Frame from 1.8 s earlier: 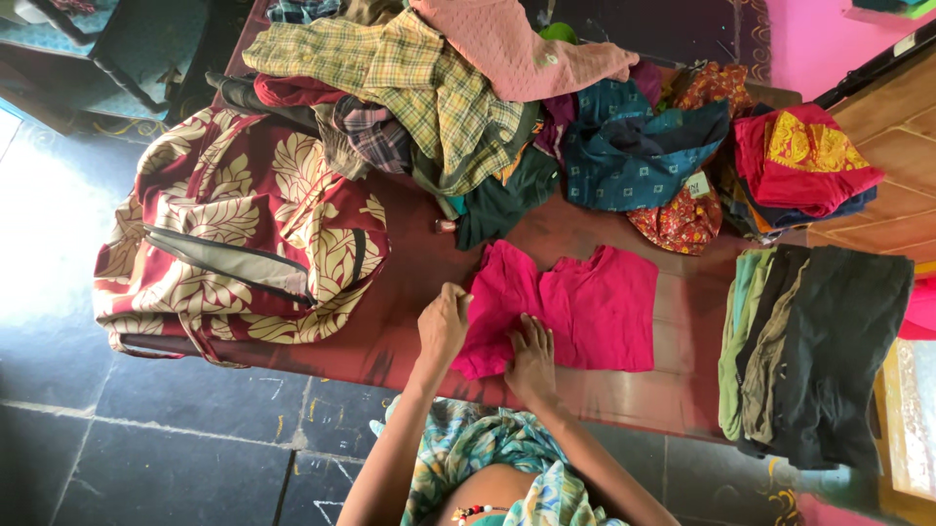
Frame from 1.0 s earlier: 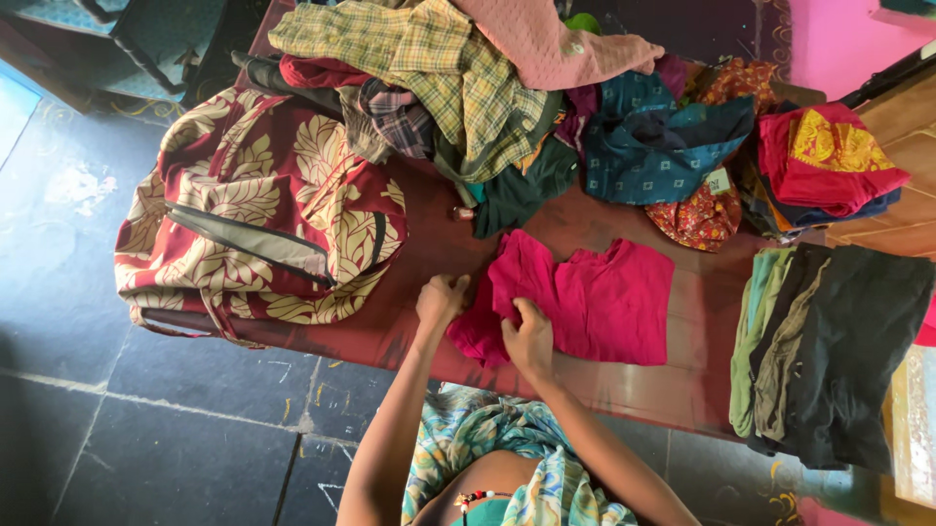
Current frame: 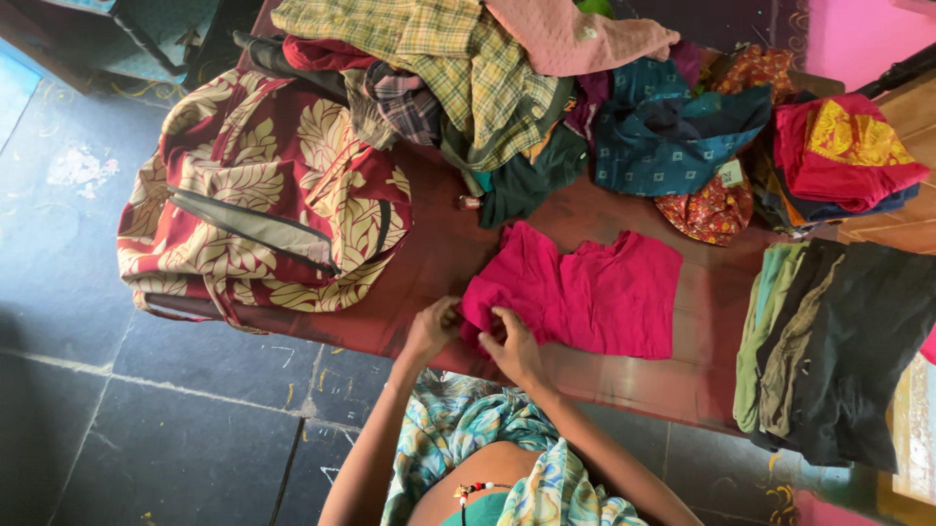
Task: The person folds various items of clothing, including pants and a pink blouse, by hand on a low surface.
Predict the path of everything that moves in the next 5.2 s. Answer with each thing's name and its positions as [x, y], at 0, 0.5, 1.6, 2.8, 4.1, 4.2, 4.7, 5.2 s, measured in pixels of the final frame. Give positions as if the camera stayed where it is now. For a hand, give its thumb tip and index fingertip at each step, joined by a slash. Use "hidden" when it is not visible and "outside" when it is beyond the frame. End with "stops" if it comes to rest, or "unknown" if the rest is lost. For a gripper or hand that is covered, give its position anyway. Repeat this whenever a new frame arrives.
pink blouse: [575, 294] [573, 297] [568, 296] [564, 304] [552, 297] stops
left hand: [457, 328]/[456, 307] [463, 314]/[461, 301] [447, 335]/[451, 323] [457, 334]/[453, 329] [430, 301]/[422, 303] [429, 302]/[423, 305] [433, 309]/[430, 304] [515, 291]/[519, 264]
right hand: [483, 336]/[496, 309] [512, 324]/[511, 318] [511, 292]/[504, 277] [520, 257]/[510, 245] [480, 363]/[482, 353] [482, 373]/[485, 365] [475, 364]/[476, 352] [540, 300]/[544, 272]

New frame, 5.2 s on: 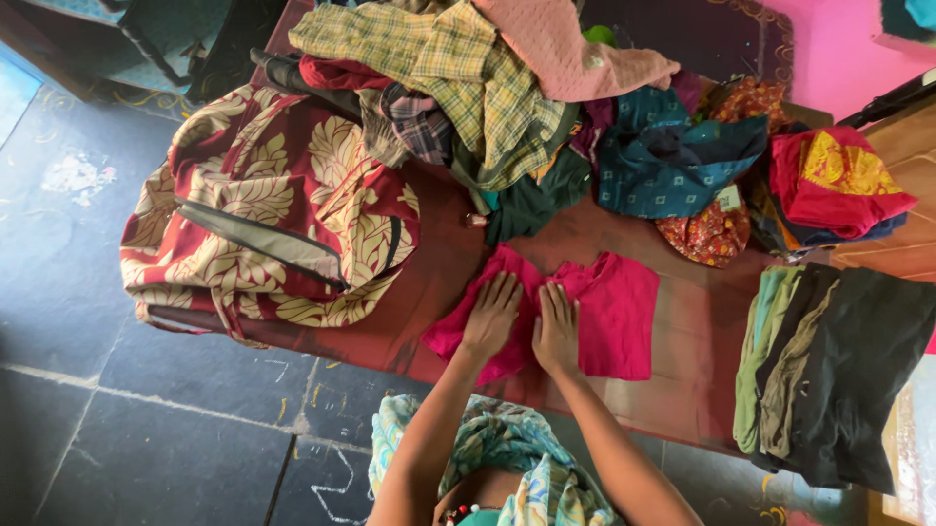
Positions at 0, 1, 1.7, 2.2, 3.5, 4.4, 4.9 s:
left hand: [515, 309]/[521, 282] [491, 262]/[479, 258] [547, 306]/[530, 268] [590, 271]/[585, 256] [609, 255]/[599, 253] [587, 271]/[580, 244] [496, 277]/[471, 258]
right hand: [540, 319]/[545, 291] [635, 290]/[648, 285] [576, 302]/[595, 279] [637, 284]/[655, 274] [648, 295]/[658, 272] [618, 290]/[631, 258] [620, 299]/[640, 272]

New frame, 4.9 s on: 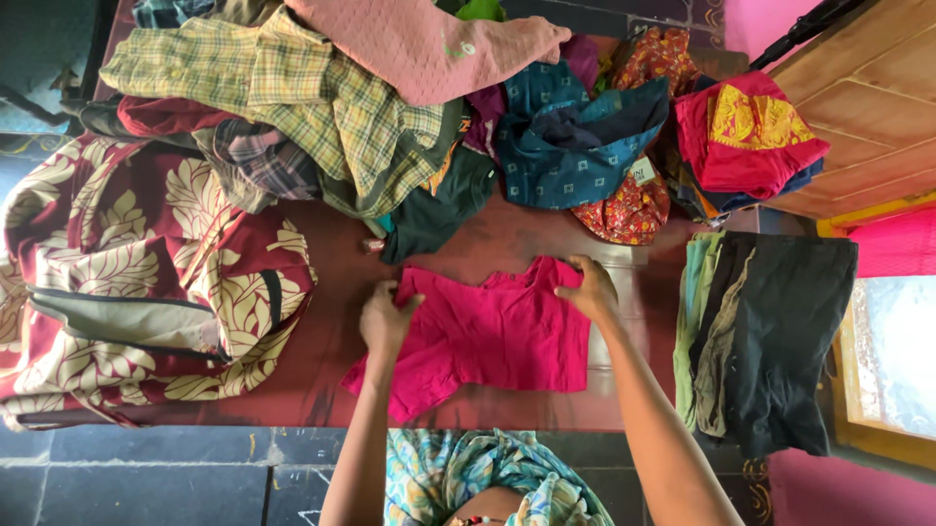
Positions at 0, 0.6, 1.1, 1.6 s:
pink blouse: [480, 333] [565, 277] [526, 324] [527, 319]
left hand: [421, 300]/[392, 285] [471, 300]/[481, 289] [468, 345]/[469, 345] [445, 368]/[439, 358]
right hand: [557, 290]/[573, 258] [672, 326]/[687, 319] [586, 360]/[579, 338] [574, 348]/[573, 335]

